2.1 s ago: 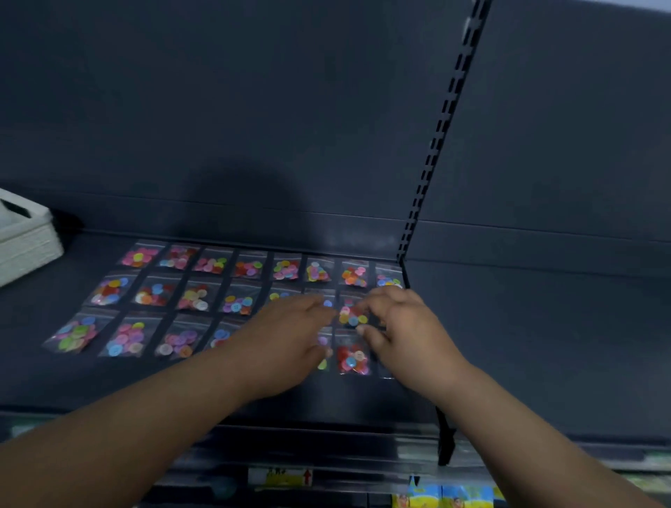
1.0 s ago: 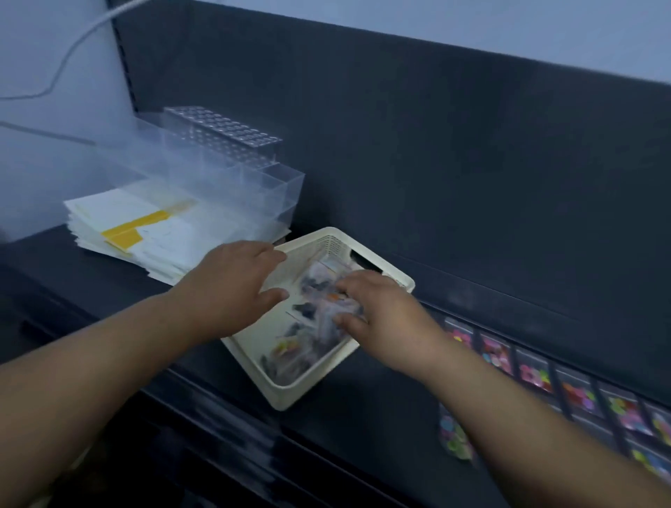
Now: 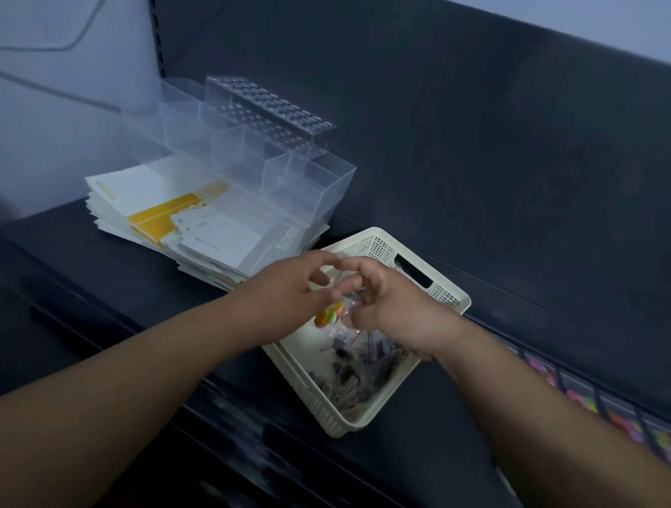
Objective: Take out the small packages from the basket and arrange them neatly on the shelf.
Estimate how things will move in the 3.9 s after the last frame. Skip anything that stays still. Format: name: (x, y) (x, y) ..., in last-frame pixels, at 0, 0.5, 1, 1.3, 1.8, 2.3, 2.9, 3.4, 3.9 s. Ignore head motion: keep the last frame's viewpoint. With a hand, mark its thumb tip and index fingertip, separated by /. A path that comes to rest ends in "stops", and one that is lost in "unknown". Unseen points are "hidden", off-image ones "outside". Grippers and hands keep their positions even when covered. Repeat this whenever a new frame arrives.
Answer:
clear bag of mostly yellow and orange buttons: (330, 313) (322, 274) (316, 270) (324, 276) (323, 278) (326, 274) (386, 272) (580, 353) outside
clear bag of blue, pink and red buttons: hidden hidden hidden hidden (381, 314) (367, 297) (405, 299) (605, 391) outside
left hand: (344, 288)/(351, 258) (315, 267)/(319, 272) (313, 262)/(313, 267) (317, 267)/(319, 273) (319, 265)/(318, 274) (318, 265)/(317, 273) (389, 284)/(394, 272) (577, 389)/(583, 366) outside
right hand: (338, 322)/(328, 267) (367, 334)/(364, 326) (363, 320)/(351, 308) (339, 311)/(322, 306) (386, 320)/(381, 302) (365, 296)/(362, 281) (394, 288)/(398, 262) (628, 369)/(642, 355) outside

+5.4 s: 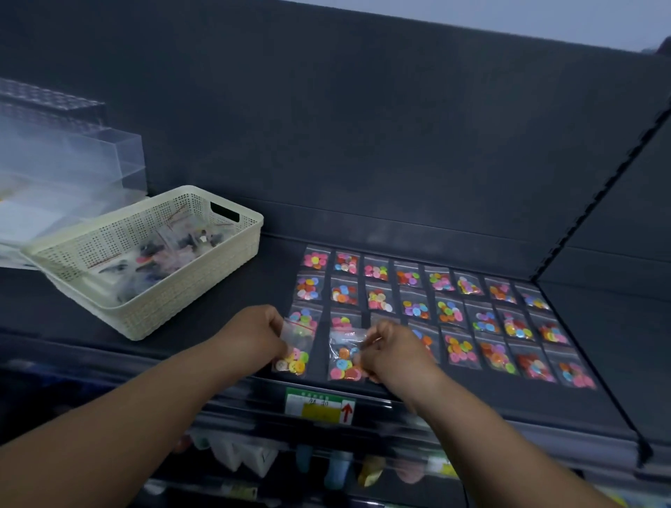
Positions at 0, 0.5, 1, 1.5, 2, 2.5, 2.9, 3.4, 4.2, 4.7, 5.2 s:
clear bag of mostly yellow and orange buttons: (295, 351) (296, 358) (296, 358) (301, 363) (296, 357) (296, 357) (296, 357) hidden hidden hidden hidden
left hand: (289, 350)/(284, 340) (296, 335)/(299, 328) (291, 330)/(293, 338) (321, 336)/(320, 317) (302, 347)/(310, 306) (300, 310)/(298, 265) (219, 268)/(213, 224) (110, 234)/(115, 202) (115, 241)/(122, 208) (111, 238)/(121, 204) (98, 236)/(121, 205)
right hand: (355, 357)/(361, 349) (347, 345)/(350, 347) (349, 340)/(342, 345) (330, 340)/(327, 315) (338, 356)/(333, 306) (328, 317)/(318, 278) (268, 276)/(254, 244) (158, 246)/(154, 235) (154, 256)/(139, 253) (145, 261)/(136, 255) (149, 247)/(141, 238)

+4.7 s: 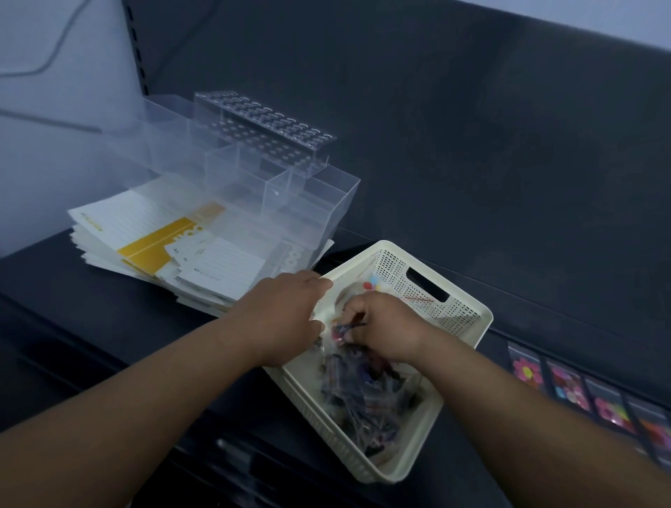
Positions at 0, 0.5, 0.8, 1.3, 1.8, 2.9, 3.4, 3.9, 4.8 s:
clear bag of white, pink and orange buttons: (340, 333) (340, 325) (344, 325) (353, 305) (339, 295) (339, 295) (341, 285) (343, 283) (611, 400)
clear bag of pink, yellow and blue buttons: hidden hidden hidden hidden hidden (369, 299) (366, 297) (371, 284) (670, 446)
left hand: (330, 315)/(338, 268) (315, 308)/(336, 268) (326, 312)/(335, 275) (368, 300)/(372, 284) (339, 280)/(340, 270) (337, 278)/(337, 272) (336, 272)/(330, 273) (332, 272)/(327, 271) (615, 422)/(622, 412)
right hand: (342, 337)/(339, 331) (347, 319)/(337, 304) (343, 335)/(357, 328) (358, 317)/(364, 300) (377, 339)/(371, 299) (379, 290)/(380, 287) (373, 293)/(367, 288) (365, 283)/(380, 278) (646, 435)/outside

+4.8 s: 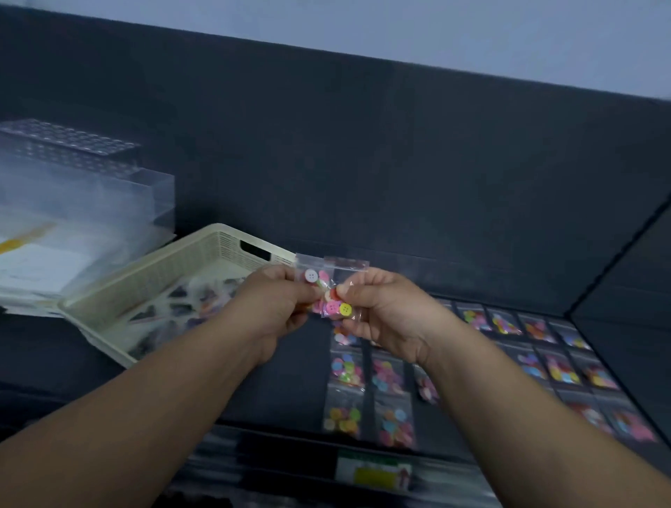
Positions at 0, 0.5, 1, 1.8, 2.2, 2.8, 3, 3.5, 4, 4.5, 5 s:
clear bag of white, pink and orange buttons: (312, 278) (429, 351) (436, 384) (447, 434) (457, 435) (454, 438) (456, 438) (456, 437) (454, 435) (456, 440) (446, 434)
clear bag of pink, yellow and blue buttons: (341, 293) (460, 362) (464, 424) (479, 433) (498, 420) (490, 442) (491, 442) (492, 445) (488, 447) stops
left hand: (323, 293)/(315, 282) (447, 355)/(443, 351) (403, 428)/(404, 443) (439, 432)/(440, 408) (476, 450)/(471, 425) (477, 459)/(473, 423) (479, 461)/(473, 426) (474, 447)/(468, 420) (468, 430)/(461, 399) (470, 442)/(467, 409) (458, 420)/(451, 384)
right hand: (332, 293)/(344, 289) (451, 362)/(452, 349) (462, 421)/(466, 415) (471, 431)/(469, 417) (504, 409)/(501, 409) (499, 433)/(502, 428) (502, 435)/(502, 429) (499, 397)/(483, 387) (478, 413)/(459, 383) (496, 444)/(487, 438) (487, 405)/(474, 386)

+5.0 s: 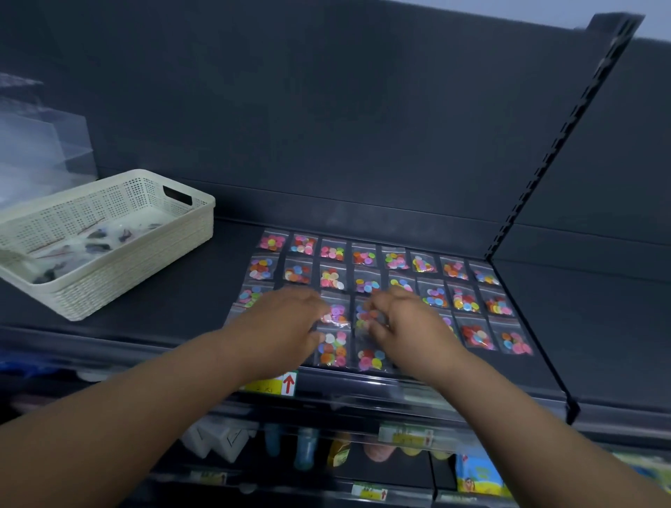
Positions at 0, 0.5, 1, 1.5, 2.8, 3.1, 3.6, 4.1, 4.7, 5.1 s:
clear bag of multicolored buttons: hidden hidden hidden hidden (117, 240) (117, 232) (82, 170) (97, 162) (302, 228) (419, 281)
clear bag of pink, orange and purple buttons: hidden hidden hidden hidden hidden hidden (99, 185) (108, 176) (287, 236) (384, 278)
clear bag of mostly red buttons: hidden hidden hidden hidden hidden hidden (100, 192) (103, 186) (280, 247) (380, 289)
left hand: (331, 327)/(337, 301) (183, 234)/(181, 191) (78, 217)/(87, 192) (75, 224)/(91, 200) (82, 252)/(79, 252) (82, 247)/(80, 247) (81, 187)/(94, 169) (113, 177)/(123, 159) (299, 237)/(294, 228) (401, 280)/(394, 273)
right hand: (366, 318)/(361, 305) (230, 255)/(231, 211) (134, 223)/(132, 199) (106, 233)/(93, 224) (132, 254)/(122, 236) (127, 243)/(123, 241) (101, 178)/(92, 168) (116, 173)/(109, 163) (304, 229)/(305, 220) (405, 298)/(399, 274)

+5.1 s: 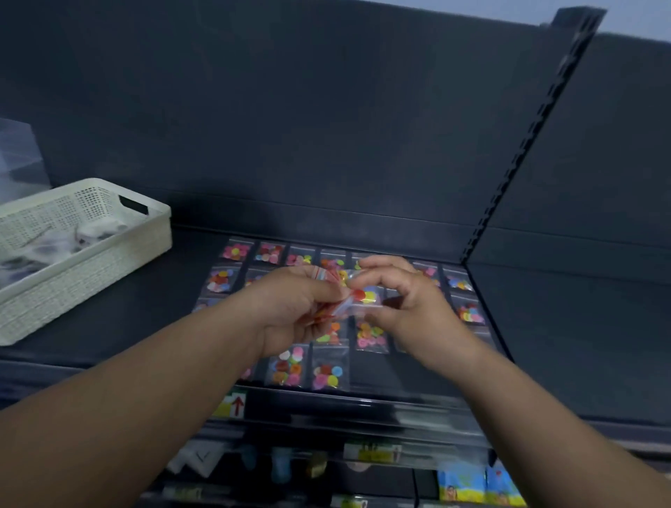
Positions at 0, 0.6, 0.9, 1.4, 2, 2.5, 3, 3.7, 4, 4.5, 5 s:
clear bag of multicolored buttons: (362, 297) (394, 357) (388, 362) (384, 368) (372, 376) (369, 380) (368, 381) (384, 381) stops
clear bag of pink, orange and purple buttons: (330, 293) (333, 318) (326, 325) (324, 326) (325, 326) (328, 326) (332, 335) (395, 343) (430, 342) (422, 378) (415, 378)
clear bag of mostly red buttons: (326, 305) (329, 330) (323, 338) (320, 339) (322, 339) (326, 340) (329, 347) (368, 334) (371, 335) (369, 332) (378, 331)
left hand: (350, 294)/(340, 288) (351, 318)/(347, 311) (345, 325)/(342, 314) (344, 329)/(329, 305) (345, 327)/(341, 317) (349, 325)/(345, 318) (350, 329)/(347, 323) (387, 347)/(385, 335) (389, 347)/(383, 335) (365, 335)/(377, 329) (376, 340)/(387, 323)
right hand: (354, 313)/(343, 290) (389, 350)/(397, 354) (390, 352)/(396, 359) (388, 355)/(391, 364) (376, 363)/(387, 348) (367, 372)/(362, 377) (372, 373)/(361, 376) (401, 340)/(407, 328) (442, 328)/(440, 320) (431, 358)/(429, 354) (429, 366)/(430, 354)

